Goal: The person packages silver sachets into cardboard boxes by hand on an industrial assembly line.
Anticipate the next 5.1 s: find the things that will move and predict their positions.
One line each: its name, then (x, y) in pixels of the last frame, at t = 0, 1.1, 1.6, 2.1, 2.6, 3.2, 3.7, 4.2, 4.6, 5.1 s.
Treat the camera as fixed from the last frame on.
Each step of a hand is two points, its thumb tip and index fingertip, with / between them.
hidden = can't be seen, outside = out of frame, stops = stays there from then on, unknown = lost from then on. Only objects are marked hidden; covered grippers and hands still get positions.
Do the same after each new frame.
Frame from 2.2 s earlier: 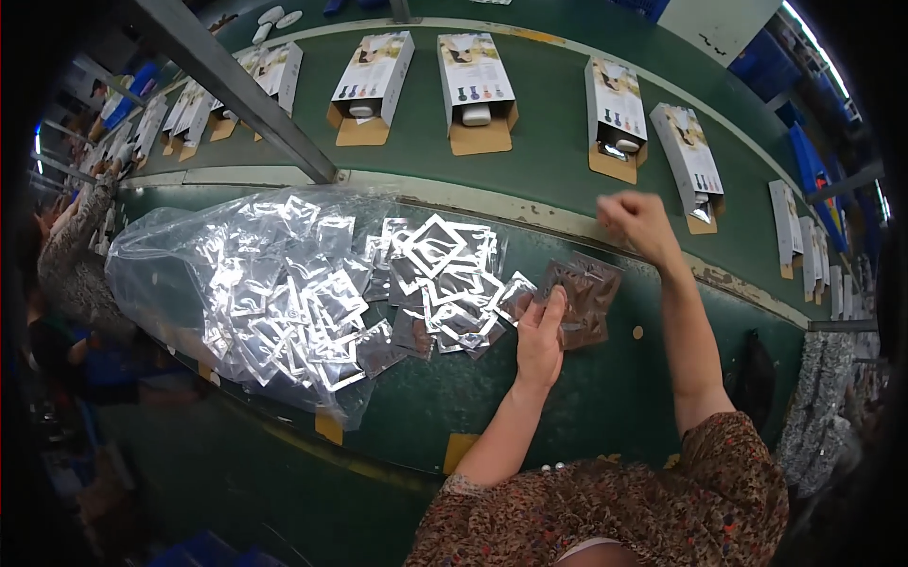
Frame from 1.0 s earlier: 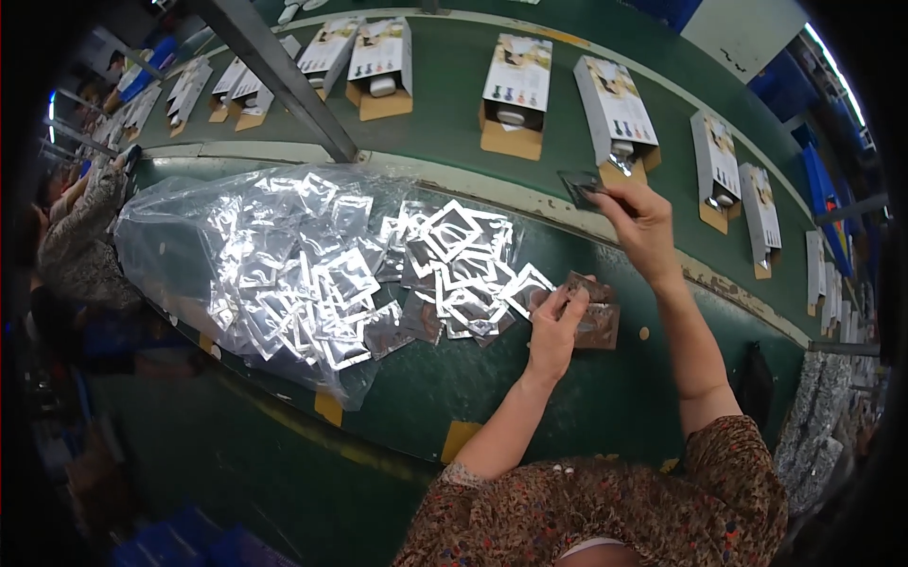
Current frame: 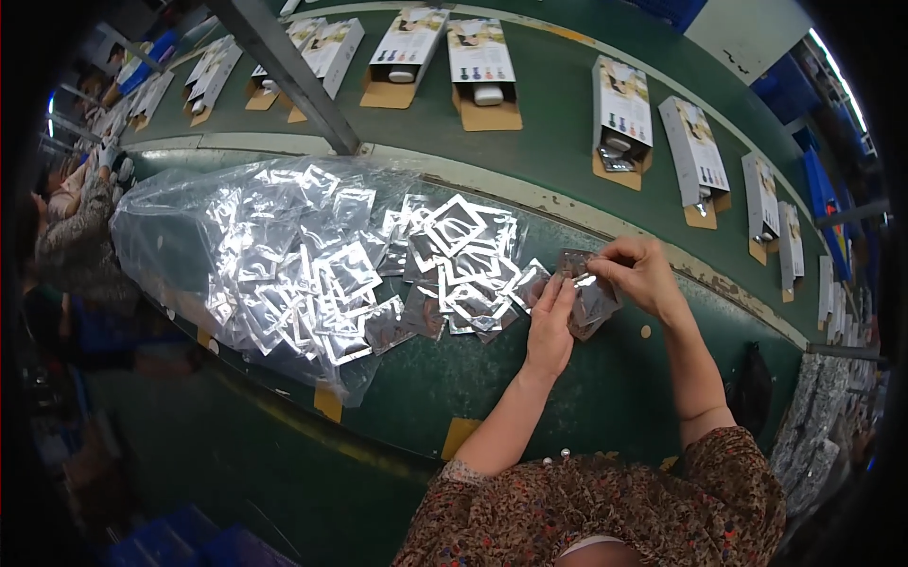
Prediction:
small stack of silver sachets: (587, 295) (639, 416) (649, 381) (608, 306) (595, 325) (605, 327) (606, 339) (615, 328) (606, 319) (608, 346)
silver sachet: (531, 285) (563, 289) (583, 138) (616, 139) (616, 139) hidden hidden hidden hidden hidden
silver sachet: hidden hidden hidden (610, 289) (561, 149) (634, 179) (634, 179) (634, 179) hidden hidden
silver sachet: hidden hidden hidden hidden hidden (563, 191) (599, 152) (671, 176) stops
silver sachet: hidden hidden hidden hidden hidden hidden hidden (530, 238) (519, 199) (586, 163)
left hand: (566, 282)/(578, 264) (657, 403)/(663, 407) (651, 356)/(662, 354) (592, 284)/(599, 267) (586, 298)/(588, 270) (599, 303)/(600, 268) (602, 314)/(605, 280) (610, 304)/(618, 276) (606, 296)/(614, 270) (613, 325)/(630, 299)
right hand: (593, 269)/(599, 272) (560, 289)/(575, 259) (590, 151)/(590, 144) (615, 295)/(616, 288) (583, 160)/(579, 155) (578, 188)/(580, 190) (603, 162)/(609, 165) (516, 239)/(538, 204) (540, 214)/(550, 212) (600, 166)/(603, 167)

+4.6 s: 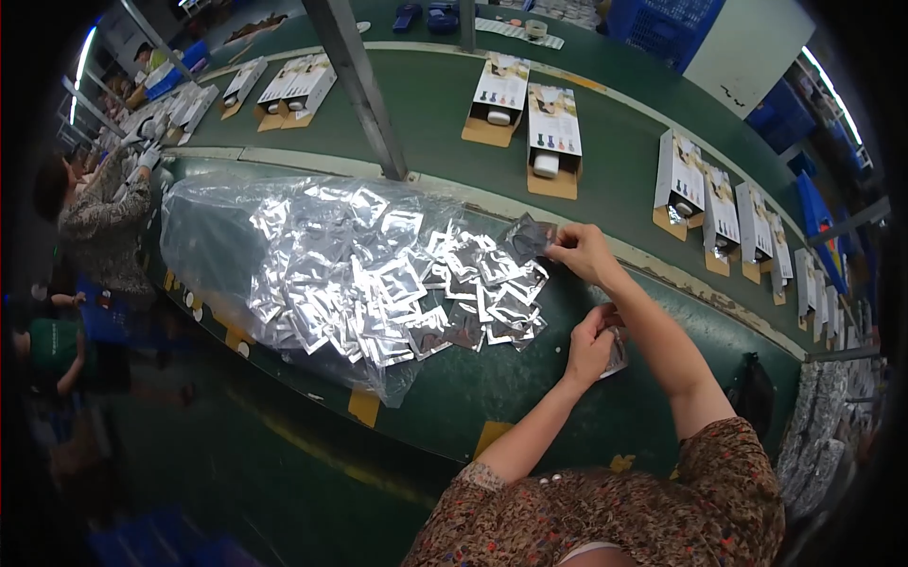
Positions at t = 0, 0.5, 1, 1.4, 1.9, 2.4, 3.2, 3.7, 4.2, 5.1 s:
small stack of silver sachets: (611, 353) (613, 379) (604, 377) (598, 385) (614, 384) hidden hidden hidden hidden hidden
silver sachet: (528, 237) (591, 203) (707, 258) (707, 258) (707, 258) (707, 258) hidden hidden hidden hidden
silver sachet: hidden hidden (529, 273) (607, 168) (659, 196) (659, 196) (659, 196) hidden hidden hidden
silver sachet: hidden hidden hidden hidden (516, 287) (567, 240) (583, 173) stops
silver sachet: hidden hidden hidden hidden hidden hidden (565, 298) (579, 286) (565, 285) (654, 207)
silver sachet: hidden hidden hidden hidden hidden hidden (510, 226) (510, 226) (510, 226) (513, 203)
left hand: (611, 331)/(620, 305) (617, 359)/(635, 333) (609, 358)/(627, 337) (604, 365)/(622, 339) (620, 364)/(635, 358) (498, 329)/(491, 300) (573, 327)/(536, 279) (561, 322)/(531, 274) (548, 316)/(517, 269) unknown
right hand: (549, 253)/(558, 250) (606, 205)/(609, 206) (525, 265)/(528, 249) (611, 182)/(612, 179) (522, 305)/(524, 277) (591, 248)/(587, 246) (565, 239)/(576, 212) (580, 277)/(593, 272) (567, 283)/(584, 287) (532, 224)/(545, 221)

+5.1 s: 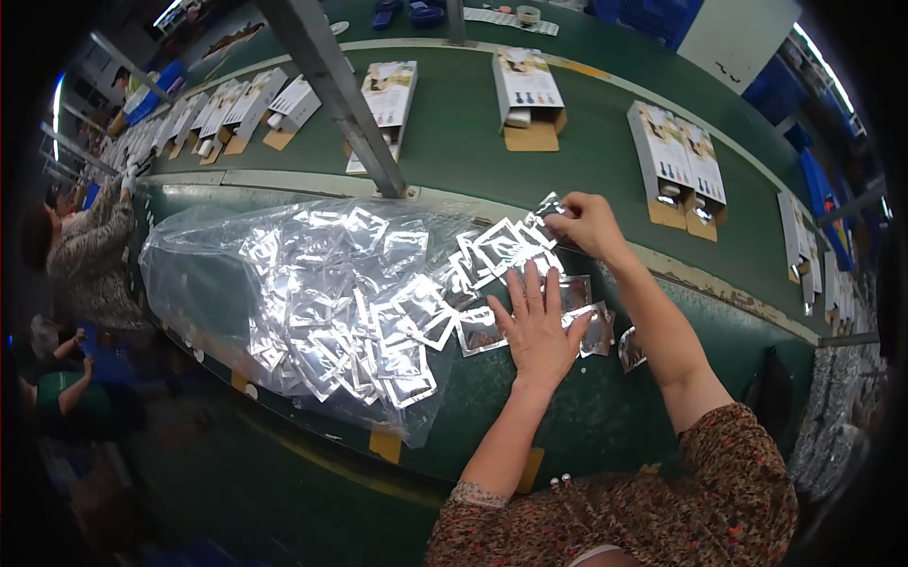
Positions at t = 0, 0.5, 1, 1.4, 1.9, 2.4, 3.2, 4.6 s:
silver sachet: (548, 213) (570, 137) (666, 215) (666, 215) (666, 215) (666, 215) hidden hidden
silver sachet: hidden hidden (510, 240) (517, 165) (576, 189) (576, 189) hidden hidden
silver sachet: hidden hidden hidden (495, 235) (503, 234) (456, 168) (722, 233) (722, 233)
silver sachet: hidden hidden hidden hidden hidden hidden (538, 259) (595, 178)
right hand: (549, 224)/(561, 219) (584, 149)/(585, 142) (522, 233)/(524, 226) (530, 181)/(524, 171) (511, 245)/(522, 231) (481, 169)/(481, 166) (524, 243)/(526, 233) (545, 236)/(558, 216)

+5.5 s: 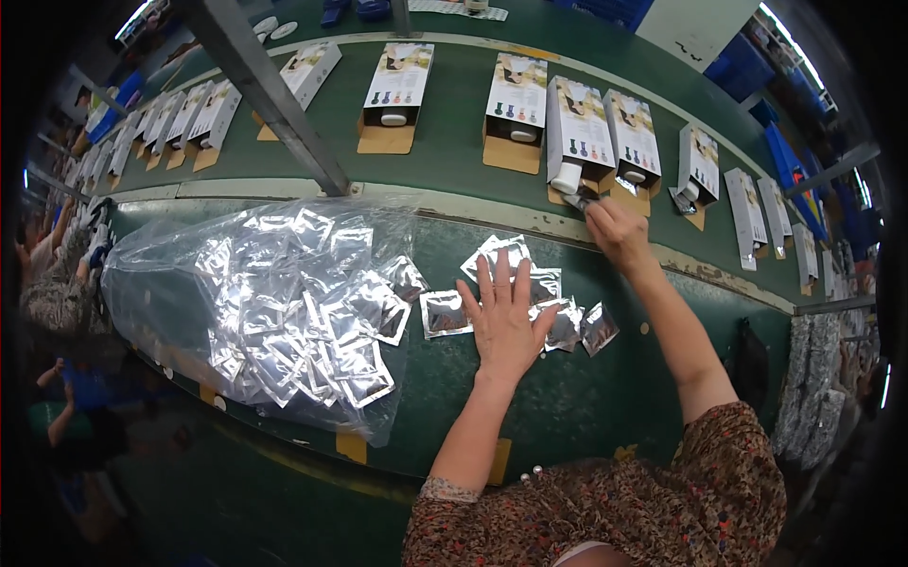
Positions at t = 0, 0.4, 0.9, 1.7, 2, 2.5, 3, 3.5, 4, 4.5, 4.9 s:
silver sachet: (579, 200) (604, 187) hidden hidden hidden hidden hidden hidden hidden hidden hidden
silver sachet: (545, 283) (551, 272) (595, 174) (657, 198) hidden hidden hidden hidden hidden hidden hidden
silver sachet: (599, 329) (599, 329) (599, 329) (600, 206) (591, 167) (630, 193) (630, 193) hidden hidden hidden hidden
silver sachet: hidden hidden hidden (560, 322) (560, 322) (534, 204) (620, 167) stops
silver sachet: hidden hidden hidden hidden hidden hidden hidden (500, 258) (506, 151) (523, 148) (518, 153)
silver sachet: hidden hidden hidden hidden hidden hidden hidden hidden (481, 273) (481, 273) (433, 256)
bunch of silver sachets: hidden hidden hidden hidden hidden hidden hidden (347, 338) (302, 305) (343, 269) (351, 261)
left hand: (553, 309)/(526, 262) (550, 303)/(522, 254) (550, 314)/(508, 265) (546, 309)/(506, 262) (559, 306)/(517, 256) (562, 314)/(508, 258) (564, 311)/(507, 253) (522, 299)/(489, 259) (330, 306)/(256, 313) (365, 280)/(302, 269) (364, 262)/(302, 247)
right hand: (593, 216)/(595, 213) (547, 281)/(559, 253) (605, 185)/(610, 184) (607, 213)/(610, 210) (597, 174)/(600, 165) (551, 198)/(552, 192) (523, 212)/(524, 198) (506, 249)/(516, 249) (518, 156)/(519, 156) (529, 163)/(532, 162) (426, 265)/(445, 253)

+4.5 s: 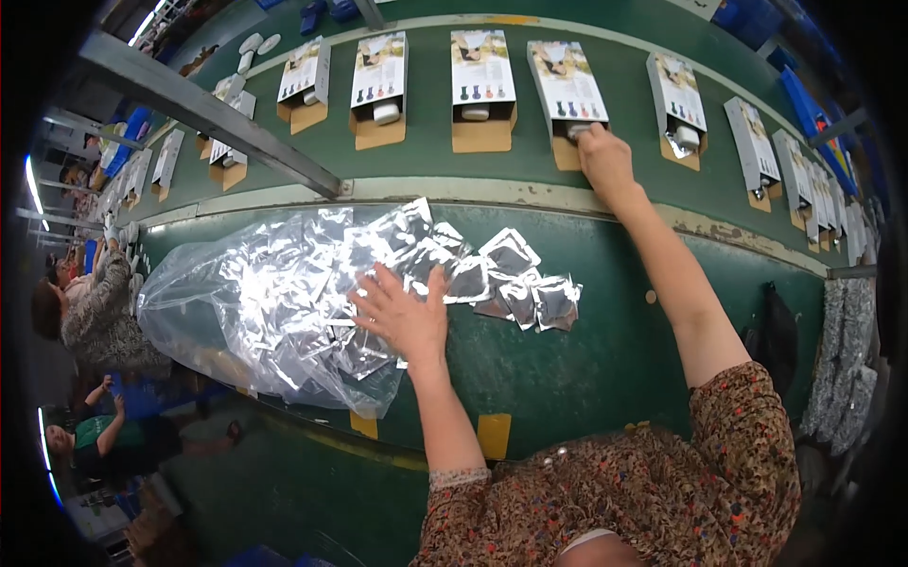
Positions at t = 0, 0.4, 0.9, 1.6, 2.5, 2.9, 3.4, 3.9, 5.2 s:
silver sachet: (509, 252) (499, 244) (515, 133) (519, 132) hidden hidden hidden hidden hidden
bunch of silver sachets: (411, 262) (403, 252) (376, 250) (341, 255) (304, 257) (497, 274) stops
silver sachet: hidden hidden hidden (294, 209) (295, 159) (295, 159) (295, 159) hidden hidden
silver sachet: hidden hidden hidden hidden (268, 222) (376, 105) (330, 125) (330, 125) hidden
silver sachet: hidden hidden hidden hidden (320, 218) (320, 218) (307, 219) (280, 249) (524, 132)
left hand: (438, 273)/(374, 268) (435, 256)/(371, 247) (414, 262)/(355, 248) (393, 262)/(335, 246) (358, 262)/(313, 241) (345, 262)/(301, 240) (330, 273)/(289, 244) (291, 300)/(258, 265) (481, 237)/(439, 178)
right hand: (583, 145)/(585, 144) (496, 254)/(513, 242) (533, 139)/(536, 139) (396, 195)/(405, 190) (331, 209)/(336, 201) (422, 103)/(425, 99) (300, 221)/(308, 210) (266, 245)/(278, 241) (423, 157)/(437, 152)

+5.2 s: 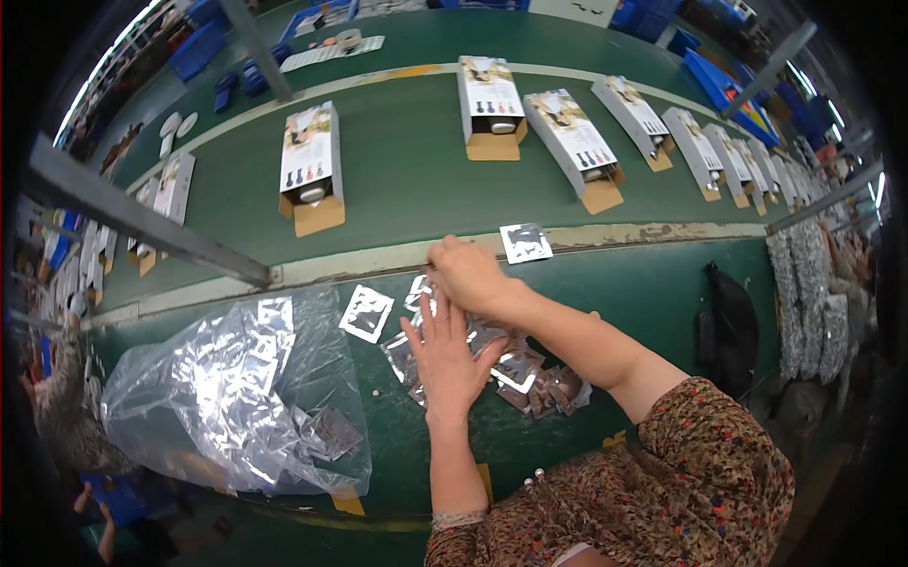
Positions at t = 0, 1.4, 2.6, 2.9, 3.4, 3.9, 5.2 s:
silver sachet: (525, 242) (719, 184) hidden hidden hidden hidden hidden
silver sachet: hidden hidden (667, 216) (645, 196) hidden hidden hidden
silver sachet: hidden hidden (622, 265) (622, 265) (505, 297) (431, 221) (589, 238)
silver sachet: hidden hidden hidden hidden hidden (424, 354) (538, 277)
left hand: (504, 340)/(456, 295) (717, 258)/(702, 229) (621, 303)/(592, 275) (568, 314)/(530, 293) (483, 398)/(463, 373) (437, 390)/(414, 366) (491, 389)/(459, 364)
right hand: (431, 273)/(441, 265) (719, 175)/(713, 175) (678, 222)/(677, 220) (648, 199)/(647, 196) (511, 299)/(518, 291) (442, 229)/(441, 221) (556, 274)/(554, 272)

